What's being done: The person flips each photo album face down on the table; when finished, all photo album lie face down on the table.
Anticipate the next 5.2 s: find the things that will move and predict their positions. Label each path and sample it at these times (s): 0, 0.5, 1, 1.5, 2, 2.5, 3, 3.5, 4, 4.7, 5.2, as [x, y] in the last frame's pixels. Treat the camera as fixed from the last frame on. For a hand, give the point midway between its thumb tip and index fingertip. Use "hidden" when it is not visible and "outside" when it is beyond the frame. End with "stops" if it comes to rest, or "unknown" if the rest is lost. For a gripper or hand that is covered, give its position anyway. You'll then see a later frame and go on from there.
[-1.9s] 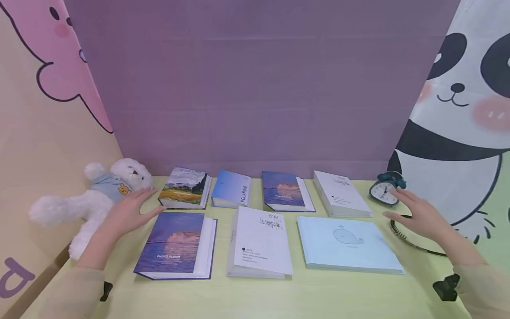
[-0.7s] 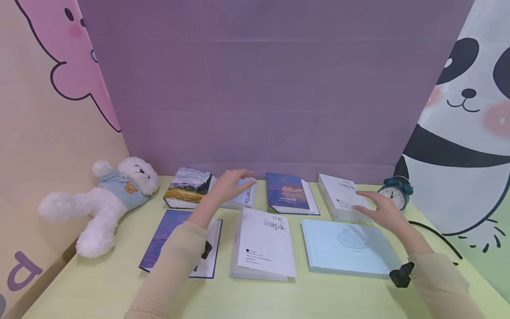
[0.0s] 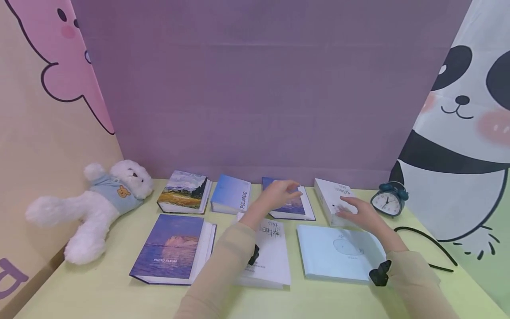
small white photo album: [339, 201] [339, 201] [339, 201] [336, 202] [335, 197] [331, 194] [330, 189] [335, 190] [342, 191] [346, 194] [343, 195]
left hand: [309, 188] [326, 198] [332, 208] [335, 212] [333, 206] [332, 198] [330, 190] [334, 196] [340, 203] [343, 216] [340, 216]
right hand: [344, 204] [340, 209] [339, 211] [339, 212] [342, 205] [341, 195] [343, 183] [349, 185] [355, 187] [369, 190] [373, 195]

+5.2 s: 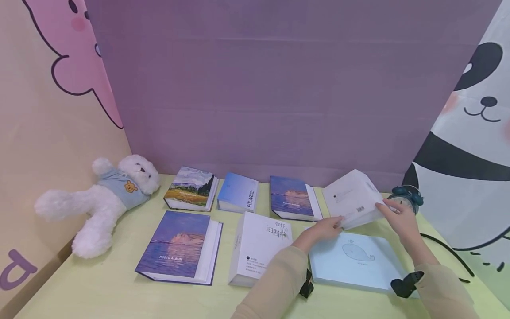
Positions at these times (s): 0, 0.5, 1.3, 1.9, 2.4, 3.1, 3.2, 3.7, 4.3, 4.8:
left hand: [350, 220] [350, 220] [350, 217] [347, 214] [335, 198] [294, 183] [291, 183] [278, 199] [278, 209] [280, 210]

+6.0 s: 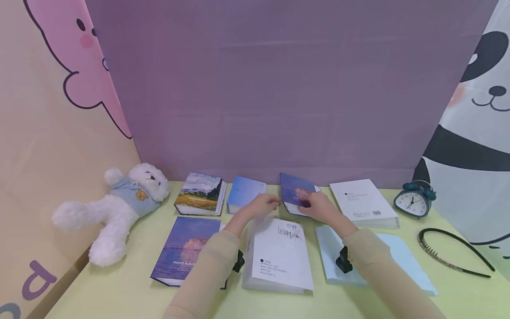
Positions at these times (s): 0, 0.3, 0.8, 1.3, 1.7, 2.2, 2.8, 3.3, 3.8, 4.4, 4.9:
left hand: [289, 199] [292, 195] [295, 192] [295, 190] [296, 190] [294, 189] [297, 199] [296, 207] [295, 209] [298, 213] [299, 215]
right hand: [305, 199] [306, 194] [306, 191] [303, 182] [302, 183] [305, 180] [309, 180] [320, 183] [323, 192] [330, 200] [329, 209]

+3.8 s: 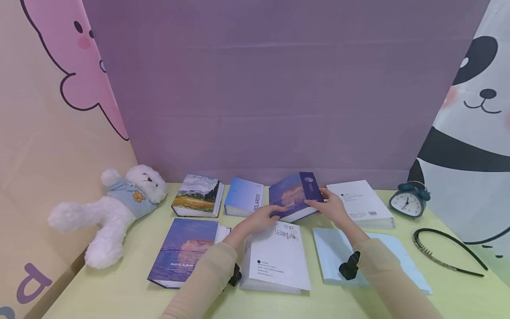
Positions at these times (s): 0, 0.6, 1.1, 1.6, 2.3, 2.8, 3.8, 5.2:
left hand: [292, 210] [295, 214] [296, 216] [295, 217] [295, 217] [293, 209] [254, 185] [238, 201]
right hand: [319, 193] [326, 201] [326, 210] [321, 212] [320, 211] [320, 206] [286, 192] [261, 201]

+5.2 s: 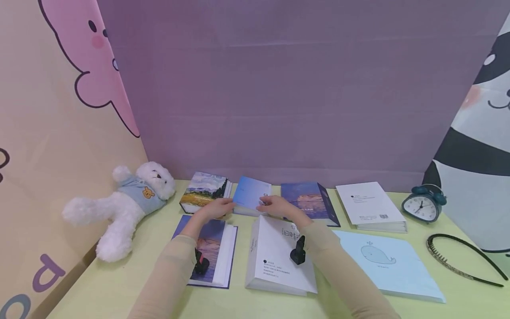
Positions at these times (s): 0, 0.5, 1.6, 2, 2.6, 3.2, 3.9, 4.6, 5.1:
blue Polaroid photo album: [252, 196] [253, 196] [251, 193] [251, 191] [251, 190] [251, 190] [252, 189] [263, 189] [264, 191]
left hand: [245, 200] [246, 201] [244, 194] [244, 188] [247, 190] [249, 188] [253, 190] [262, 199] [264, 200]
right hand: [268, 201] [268, 203] [268, 202] [262, 199] [260, 192] [261, 187] [263, 183] [280, 182] [281, 185]

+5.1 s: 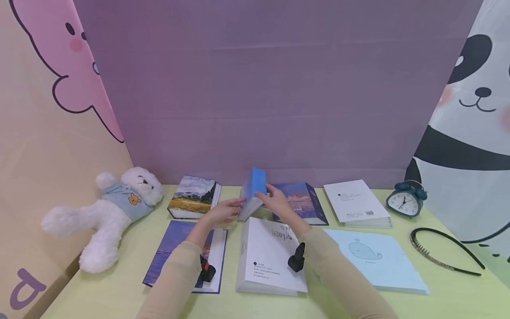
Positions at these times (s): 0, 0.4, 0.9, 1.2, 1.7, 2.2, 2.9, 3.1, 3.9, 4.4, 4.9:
blue Polaroid photo album: [253, 192] [250, 194] [248, 197] [246, 200] stops
left hand: [253, 202] [249, 204] [246, 207] [246, 208] [246, 208] [246, 206] [228, 191] [219, 189] [191, 192] [188, 197] [187, 206]
right hand: [270, 186] [269, 191] [269, 198] [269, 201] [267, 201] [269, 202] [256, 191] [246, 189] [216, 190] [209, 201] [210, 209]

